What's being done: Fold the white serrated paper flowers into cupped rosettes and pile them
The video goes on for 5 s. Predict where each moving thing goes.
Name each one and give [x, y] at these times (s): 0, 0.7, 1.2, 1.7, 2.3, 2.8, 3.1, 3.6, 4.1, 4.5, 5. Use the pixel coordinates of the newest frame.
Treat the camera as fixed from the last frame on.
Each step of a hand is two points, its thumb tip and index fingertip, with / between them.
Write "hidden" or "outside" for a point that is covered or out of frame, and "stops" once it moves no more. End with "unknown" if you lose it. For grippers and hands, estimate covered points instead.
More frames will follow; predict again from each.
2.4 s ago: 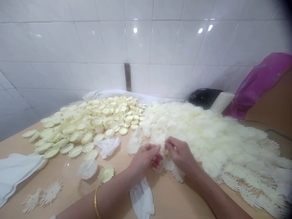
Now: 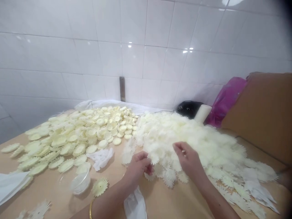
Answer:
white serrated paper flower stack: [154, 158] [166, 173] [161, 169] [162, 169] [162, 169] [161, 173] [160, 174] [165, 175] [163, 167] [166, 170] [160, 162]
left hand: [153, 160]/[150, 163] [165, 170]/[164, 181] [161, 165]/[156, 170] [160, 164]/[157, 166] [162, 168]/[154, 171] [162, 164]/[155, 173] [163, 162]/[156, 176] [165, 173]/[162, 177] [160, 166]/[157, 172] [166, 173]/[162, 178] [156, 158]/[152, 165]
right hand: [173, 146]/[172, 149] [169, 165]/[172, 178] [164, 169]/[166, 179] [166, 170]/[169, 181] [167, 172]/[168, 177] [166, 174]/[161, 173] [166, 176]/[165, 185] [170, 174]/[169, 183] [181, 168]/[177, 173] [166, 175]/[165, 176] [218, 163]/[213, 164]

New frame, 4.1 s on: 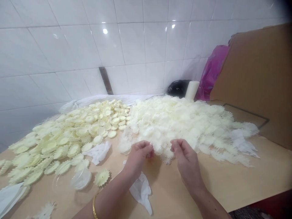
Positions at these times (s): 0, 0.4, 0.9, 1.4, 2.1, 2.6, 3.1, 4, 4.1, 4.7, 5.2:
white serrated paper flower stack: [157, 147] [160, 148] [155, 143] [160, 148] [162, 154] [159, 156] [162, 154] [162, 155] [162, 155] [165, 150] [164, 152]
left hand: [155, 146]/[153, 152] [161, 151]/[158, 157] [150, 141]/[148, 148] [157, 147]/[157, 154] [162, 153]/[161, 160] [158, 148]/[153, 156] [161, 151]/[162, 157] [160, 152]/[160, 156] [161, 153]/[162, 157] [159, 151]/[158, 155] [159, 151]/[158, 155]
right hand: [174, 143]/[172, 148] [160, 153]/[160, 154] [206, 129]/[202, 133] [165, 147]/[163, 145] [166, 149]/[165, 153] [161, 153]/[159, 157] [167, 151]/[165, 157] [164, 150]/[163, 155] [165, 151]/[163, 157] [175, 143]/[174, 149] [169, 146]/[170, 153]

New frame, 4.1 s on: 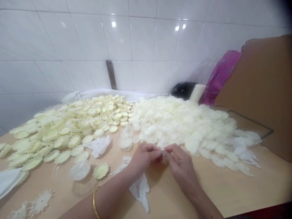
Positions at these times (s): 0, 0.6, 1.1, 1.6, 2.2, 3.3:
white serrated paper flower stack: [164, 155] [167, 150] [166, 151] [164, 155] [147, 134] [165, 153]
left hand: [163, 153]/[163, 157] [160, 150]/[159, 154] [161, 150]/[159, 154] [163, 148]/[161, 155] [147, 135]/[144, 143] [162, 147]/[154, 155]
right hand: [167, 151]/[164, 157] [177, 144]/[176, 150] [172, 147]/[171, 154] [170, 151]/[167, 154] [209, 138]/[207, 144] [174, 152]/[170, 154]

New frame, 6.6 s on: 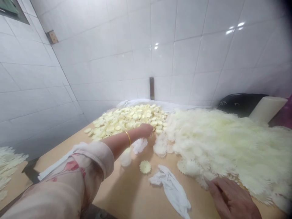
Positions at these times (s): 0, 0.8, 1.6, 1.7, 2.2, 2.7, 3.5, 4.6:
pale yellow paper flower stack: hidden [200, 180] [206, 156] [207, 154] [191, 141] [200, 144] [195, 142] [197, 139]
left hand: [148, 135]/[150, 136] [195, 176]/[188, 180] [206, 156]/[198, 159] [206, 154]/[198, 158] [190, 144]/[192, 139] [201, 153]/[200, 144] [183, 146]/[185, 146] [157, 132]/[164, 127]
right hand: [209, 184]/[214, 195] [213, 184]/[208, 185] [214, 155]/[218, 168] [211, 147]/[217, 163] [197, 136]/[204, 149] [202, 137]/[204, 151] [199, 142]/[199, 146] [200, 142]/[200, 145]

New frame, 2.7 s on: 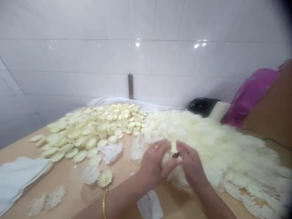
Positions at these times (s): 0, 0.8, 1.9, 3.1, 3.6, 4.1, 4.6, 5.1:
left hand: [174, 158]/[174, 148] [158, 151]/[160, 150] [134, 135]/[141, 130] [108, 158]/[118, 163] [119, 172]/[121, 179] [172, 141]/[173, 144] [167, 144]/[166, 148] [169, 139]/[166, 143]
right hand: [175, 141]/[177, 155] [172, 146]/[173, 149] [173, 146]/[174, 149] [171, 149]/[172, 150] [169, 149]/[169, 151] [173, 145]/[173, 148] [171, 145]/[172, 149] [177, 147]/[173, 148]

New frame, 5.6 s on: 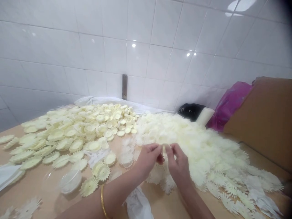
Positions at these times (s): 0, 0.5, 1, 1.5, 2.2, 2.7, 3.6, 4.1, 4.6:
pale yellow paper flower stack: [165, 149] [167, 149] [165, 149] [160, 150] [159, 146] [161, 147] [159, 148] [156, 148] [144, 151]
left hand: [163, 146]/[162, 154] [167, 153]/[168, 148] [165, 152]/[165, 153] [163, 154]/[158, 157] [164, 149]/[155, 152] [167, 150]/[160, 156] [158, 150]/[159, 152] [158, 145]/[156, 149] [144, 149]/[141, 147]
right hand: [167, 147]/[168, 153] [170, 144]/[172, 156] [169, 146]/[167, 156] [165, 149]/[164, 155] [166, 149]/[159, 142] [168, 149]/[162, 151] [164, 150]/[161, 158] [160, 155]/[158, 149] [32, 217]/[37, 208]

